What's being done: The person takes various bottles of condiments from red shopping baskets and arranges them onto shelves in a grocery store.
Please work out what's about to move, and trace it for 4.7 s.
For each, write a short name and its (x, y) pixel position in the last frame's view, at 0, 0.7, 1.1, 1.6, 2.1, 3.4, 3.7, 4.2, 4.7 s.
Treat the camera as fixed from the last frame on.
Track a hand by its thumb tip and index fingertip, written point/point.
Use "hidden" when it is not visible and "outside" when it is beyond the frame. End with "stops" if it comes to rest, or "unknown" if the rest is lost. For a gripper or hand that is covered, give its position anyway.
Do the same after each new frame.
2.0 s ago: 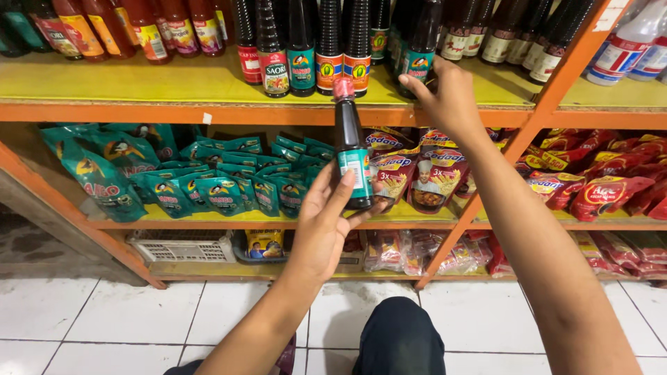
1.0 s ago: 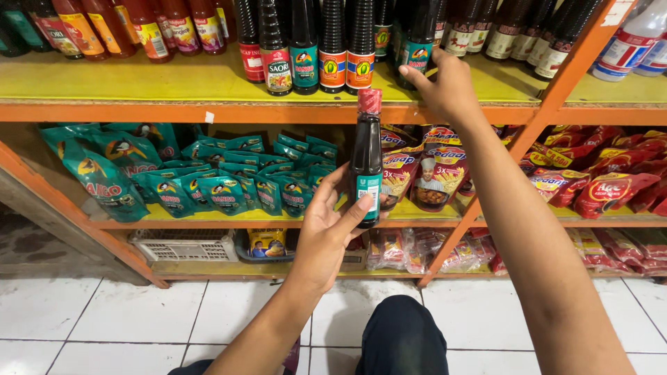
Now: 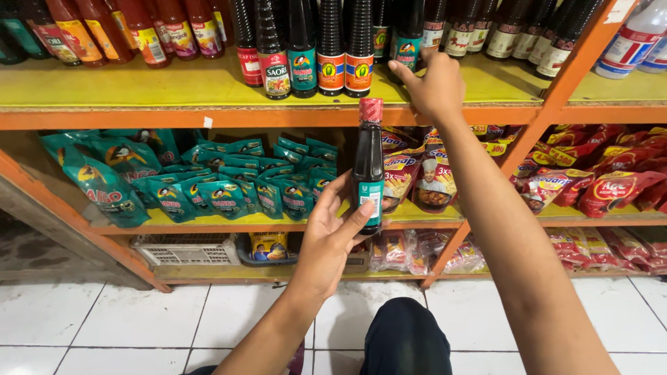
dark soy sauce bottle with teal label: (368, 172) (371, 158) (434, 84) (423, 48) (419, 45) (423, 48) (430, 48) stops
left hand: (372, 205)/(362, 171) (369, 195)/(359, 159) (402, 124)/(402, 102) (390, 93)/(396, 61) (397, 92)/(400, 54) (410, 78)/(405, 40) (415, 114)/(408, 51) outside outside
right hand: (391, 65)/(412, 62) (400, 140)/(392, 146) (425, 118)/(431, 86) (420, 77)/(433, 61) (417, 83)/(425, 67) (418, 80)/(426, 58) (420, 88)/(444, 50) outside outside

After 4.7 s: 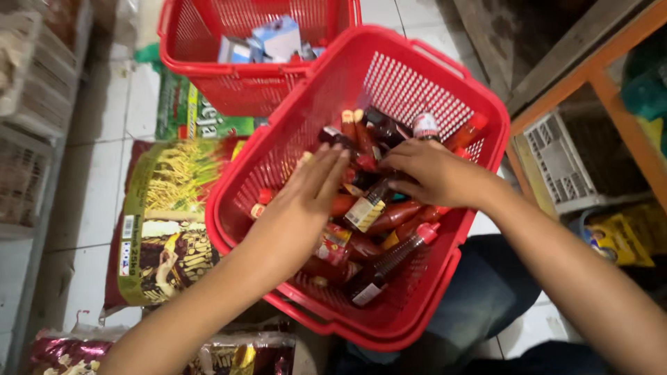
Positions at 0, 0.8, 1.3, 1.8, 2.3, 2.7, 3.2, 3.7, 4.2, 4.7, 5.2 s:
dark soy sauce bottle with teal label: hidden (386, 158) outside hidden hidden hidden hidden hidden hidden hidden hidden
left hand: (308, 214)/(334, 154) (345, 216)/(348, 146) unknown
right hand: (388, 185)/(385, 171) (459, 147)/(452, 127) unknown

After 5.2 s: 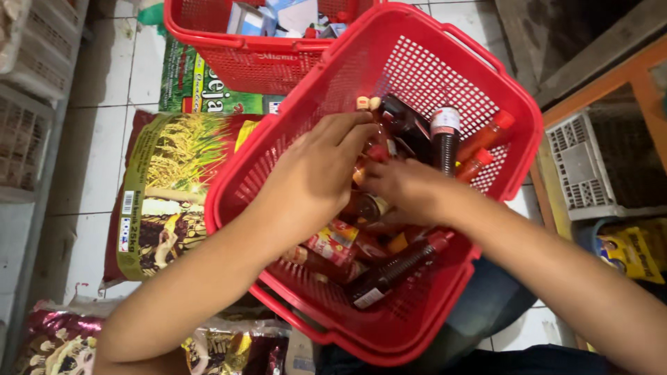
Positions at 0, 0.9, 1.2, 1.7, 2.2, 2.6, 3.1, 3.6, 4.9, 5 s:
brown bottle with gold foil neck: (370, 205) (340, 129) (348, 142) (364, 146) (354, 135) (349, 124) outside outside outside outside
ribbed brown bottle with red cap and white label: (396, 271) (382, 274) (396, 252) (408, 159) (404, 150) (395, 147) outside hidden hidden hidden
ribbed brown bottle with red cap and white label: (444, 144) (444, 144) (444, 144) (443, 140) (443, 136) (482, 115) outside hidden hidden hidden
left hand: (342, 172)/(369, 128) (358, 145)/(335, 128) (385, 183)/(361, 130) (396, 202)/(383, 141) (403, 193)/(394, 126) (391, 182)/(381, 127) outside unknown
right hand: (380, 223)/(356, 187) (409, 270)/(414, 243) (410, 240)/(399, 223) (466, 163)/(449, 112) (465, 178)/(434, 160) (495, 124)/(489, 97) outside unknown

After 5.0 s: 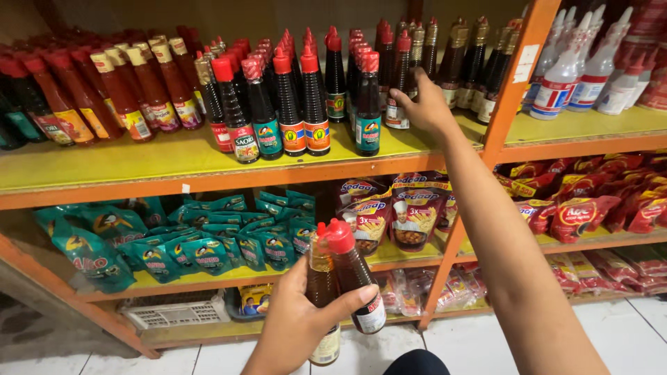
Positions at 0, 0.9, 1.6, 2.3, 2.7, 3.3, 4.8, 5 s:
brown bottle with gold foil neck: (323, 292) (331, 264) (337, 243) (357, 213) (351, 201) (438, 92) hidden hidden
ribbed brown bottle with red cap and white label: (354, 277) (338, 251) (438, 97) (392, 93) (388, 103) (388, 103) hidden hidden
left hand: (368, 294)/(356, 262) (369, 255)/(358, 235) (354, 212)/(354, 207) (378, 189)/(377, 190) (363, 175)/(364, 167) (346, 177)/(358, 158) unknown
right hand: (393, 94)/(413, 70) (406, 80)/(413, 70) (405, 113)/(433, 97) (380, 121)/(407, 100) (367, 215)/(365, 190) (424, 122)/(435, 101) outside outside

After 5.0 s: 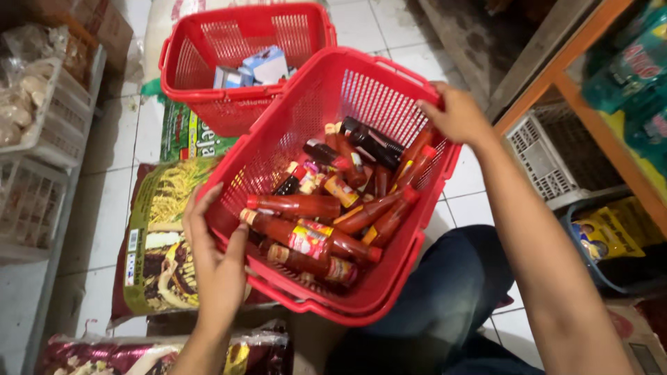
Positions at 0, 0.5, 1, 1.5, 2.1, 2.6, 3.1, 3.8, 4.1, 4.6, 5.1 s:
red shopping basket of sauce bottles: (328, 187) (357, 186) (465, 218) (471, 216) (475, 208) stops
tall ribbed brown bottle with red spout cap: (373, 143) (373, 143) (373, 143) (373, 143) (373, 143) (532, 151) (475, 121) (479, 126) (483, 127) (488, 127) (553, 149)
ribbed black bottle with green label and red cap: hidden hidden hidden hidden hidden hidden hidden hidden (503, 201) (508, 210) (615, 241)
left hand: (243, 227)/(221, 188) (270, 141)/(265, 95) (402, 151)/(423, 117) (417, 165)/(425, 151) (469, 200)/(483, 183) (475, 185)/(486, 164) (484, 146)/(472, 147) (490, 138)/(482, 144) (491, 141)/(486, 146) (495, 145)/(487, 149) (535, 178)/(534, 183)
right hand: (423, 100)/(433, 87) (489, 169)/(492, 160) (574, 250)/(584, 257) (540, 257)/(547, 256) (513, 221)/(523, 202) (503, 191)/(507, 188) (504, 177)/(498, 179) (492, 206)/(509, 200) (490, 197)/(505, 194) (536, 192)/(516, 190) outside/(656, 222)

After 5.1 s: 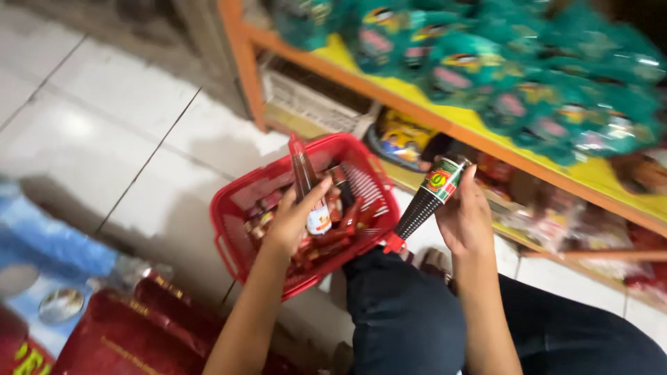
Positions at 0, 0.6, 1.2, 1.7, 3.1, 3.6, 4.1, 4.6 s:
tall ribbed brown bottle with red spout cap: (307, 185) (570, 236) outside (620, 173) (328, 163) (341, 146) (511, 159) (645, 208)
ribbed black bottle with green label and red cap: (425, 203) outside hidden hidden hidden hidden hidden hidden
ribbed black bottle with green label and red cap: (341, 185) (341, 185) (341, 185) (341, 185) hidden (361, 174) (596, 176) outside
left hand: (325, 184)/(329, 182) outside outside outside (347, 168)/(338, 167) (373, 148)/(354, 140) (638, 204)/(640, 157) outside
right hand: (476, 168)/(441, 160) outside unknown

